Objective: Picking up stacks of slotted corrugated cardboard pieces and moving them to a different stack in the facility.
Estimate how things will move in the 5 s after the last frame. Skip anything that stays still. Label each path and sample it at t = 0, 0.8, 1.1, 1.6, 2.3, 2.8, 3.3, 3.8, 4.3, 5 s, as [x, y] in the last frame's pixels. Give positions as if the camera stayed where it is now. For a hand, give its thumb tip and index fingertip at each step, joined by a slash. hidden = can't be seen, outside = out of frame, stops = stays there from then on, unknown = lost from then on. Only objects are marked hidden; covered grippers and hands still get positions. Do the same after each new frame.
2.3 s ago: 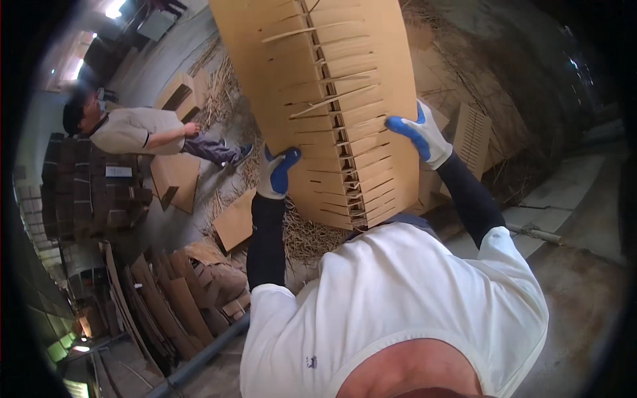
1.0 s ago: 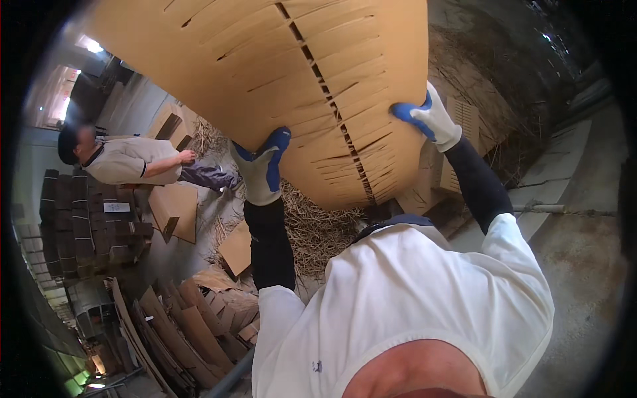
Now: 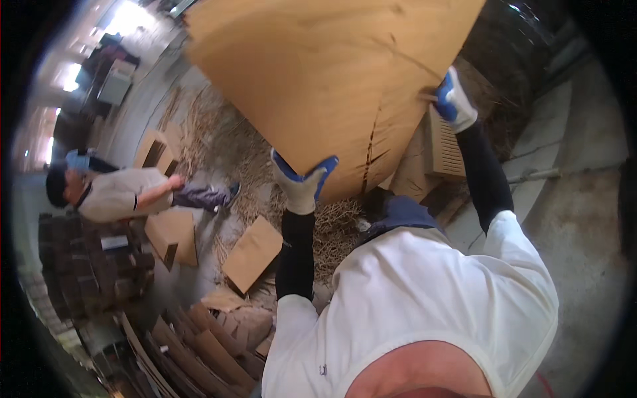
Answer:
slotted cardboard stack: [294, 95] [348, 137] [361, 138] [368, 120] [363, 131] [362, 126] [342, 148] [347, 129] [308, 110] [281, 129]
slotted cardboard stack: [408, 85] [392, 111] [398, 116] [397, 108] [389, 123] [388, 112] [376, 110] [378, 104] [354, 72] [343, 69]
left hand: [327, 164]/[285, 139] [352, 152]/[337, 143] [364, 149]/[342, 135] [377, 136]/[363, 108] [374, 149]/[363, 127] [368, 143]/[361, 118] [339, 173]/[327, 147] [348, 155]/[340, 131] [309, 124]/[284, 93] [290, 141]/[245, 122]
right hand: [422, 84]/[415, 56] [401, 113]/[394, 91] [406, 120]/[398, 101] [412, 120]/[398, 92] [400, 127]/[382, 112] [404, 114]/[384, 106] [402, 105]/[376, 102] [399, 109]/[382, 102] [377, 59]/[356, 51] [371, 51]/[331, 52]

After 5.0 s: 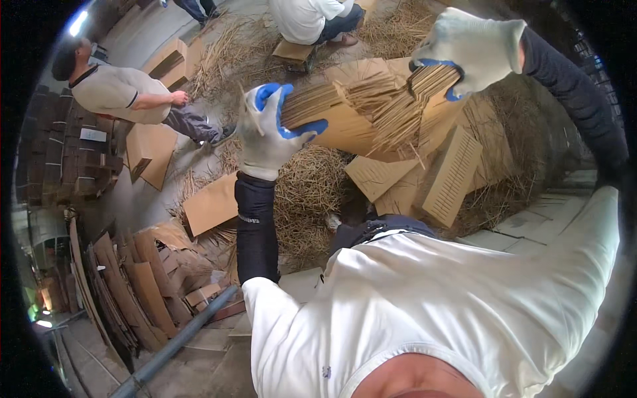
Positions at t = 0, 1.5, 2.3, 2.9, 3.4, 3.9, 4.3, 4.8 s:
slotted cardboard stack: [323, 114] [377, 163] [343, 158] [322, 80] [328, 114] [317, 116] [301, 94] [218, 134]
slotted cardboard stack: [423, 95] [427, 129] [430, 148] [417, 89] [393, 125] [390, 114] [394, 99] [413, 99]
left hand: [326, 131]/[289, 86] [365, 150]/[368, 143] [349, 147]/[351, 145] [333, 123]/[334, 118] [333, 68]/[332, 72] [321, 141]/[317, 133] [313, 141]/[306, 130] [212, 154]/[213, 144]
right hand: [460, 97]/[423, 71] [454, 151]/[436, 120] [431, 154]/[430, 123] [423, 132]/[426, 114] [409, 140]/[401, 130] [403, 135]/[403, 122] [410, 129]/[407, 103] [423, 116]/[431, 103]

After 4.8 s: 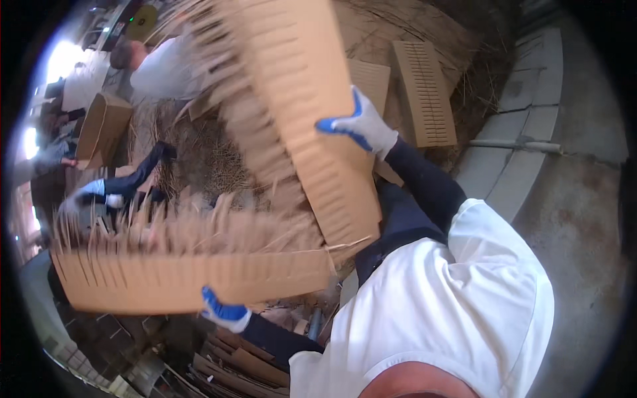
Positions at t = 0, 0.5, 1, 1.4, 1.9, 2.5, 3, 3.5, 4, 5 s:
slotted cardboard stack: [194, 277] [208, 312] [254, 234] [252, 212] [195, 234] [198, 344] [194, 365] [169, 346] [184, 226] [195, 298]
slotted cardboard stack: [304, 114] [400, 102] [357, 114] stops
left hand: [203, 296]/[198, 284] [216, 320]/[206, 319] [266, 247]/[254, 250] [286, 231]/[268, 231] [261, 270]/[247, 261] [233, 334]/[223, 327] [225, 358]/[209, 355] [223, 340]/[202, 343] [264, 284]/[227, 305] [256, 320]/[212, 314]
right hand: [330, 122]/[331, 89] [405, 98]/[418, 89] [361, 121]/[374, 110] [360, 127]/[370, 120] [267, 236]/[288, 239] [264, 263]/[256, 245] [257, 335]/[206, 305] [220, 318]/[166, 269] [194, 214]/[177, 197] [245, 319]/[213, 289]

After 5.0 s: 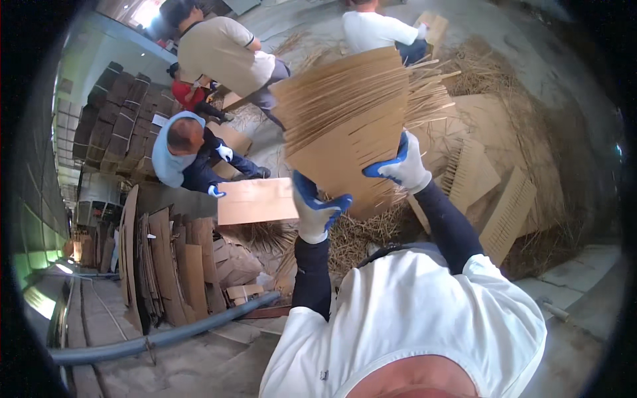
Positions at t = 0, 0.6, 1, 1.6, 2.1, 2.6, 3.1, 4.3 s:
slotted cardboard stack: [343, 129] [476, 135] [485, 169] [476, 179] [481, 181] [436, 160] [283, 177] [299, 201]
left hand: [350, 194]/[313, 160] [477, 154]/[463, 118] [483, 173]/[474, 151] [480, 177]/[475, 149] [481, 178]/[481, 154] [434, 173]/[418, 142] [276, 206]/[260, 185] [284, 212]/[261, 200]
right hand: [372, 172]/[371, 136] [486, 168]/[490, 154] [484, 185]/[486, 179] [475, 198]/[475, 188] [478, 199]/[478, 191] [444, 185]/[443, 164] [326, 160]/[303, 123] [353, 141]/[332, 117]

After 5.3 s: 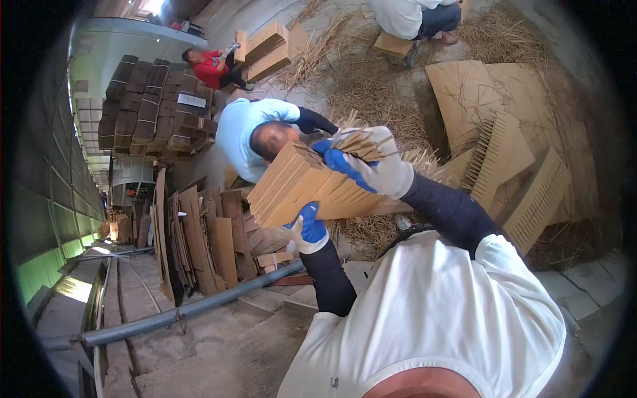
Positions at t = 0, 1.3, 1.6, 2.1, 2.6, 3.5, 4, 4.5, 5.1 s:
slotted cardboard stack: [314, 189] [328, 220] [315, 233] [306, 217] [308, 221] [322, 197] [306, 212] [302, 216] [297, 232]
left hand: [302, 213]/[279, 192] [299, 239]/[280, 227] [304, 258]/[278, 247] [299, 242]/[270, 228] [299, 241]/[271, 229] [304, 207]/[285, 199] [277, 235]/[258, 223] [282, 230]/[258, 223] [274, 253]/[254, 243]
right hand: [338, 157]/[327, 149] [393, 91]/[377, 100] [356, 154]/[359, 153] [341, 201]/[317, 175] [334, 187]/[321, 179] [349, 155]/[343, 150] [352, 114]/[348, 116] [316, 179]/[304, 166] [331, 140]/[327, 135]

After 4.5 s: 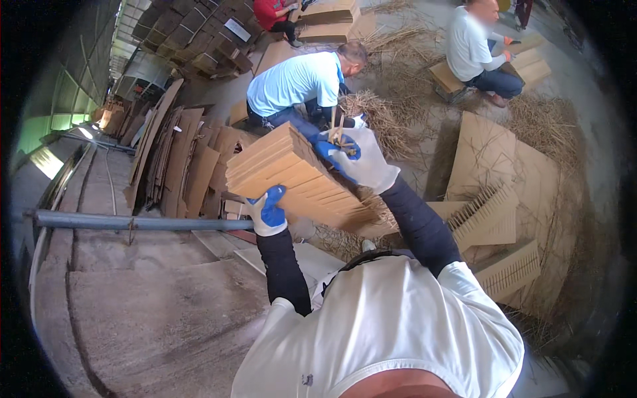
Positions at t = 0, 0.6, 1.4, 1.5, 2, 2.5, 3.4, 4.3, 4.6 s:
slotted cardboard stack: [297, 179] [284, 192] [280, 186] [277, 186] [280, 182] [269, 136] [292, 92] [262, 80] [251, 81]
left hand: [273, 183]/[253, 167] [254, 201]/[239, 183] [250, 202]/[232, 183] [243, 206]/[228, 186] [245, 205]/[229, 179] [242, 151]/[236, 127] [291, 130]/[284, 110] [254, 122]/[253, 101] [246, 121]/[248, 102]
right hand: [330, 154]/[325, 136] [358, 126]/[357, 121] [360, 138]/[354, 131] [363, 141]/[355, 127] [360, 161]/[359, 144] [337, 145]/[350, 95] [283, 105]/[310, 71] [306, 130]/[316, 98] [299, 130]/[301, 122]

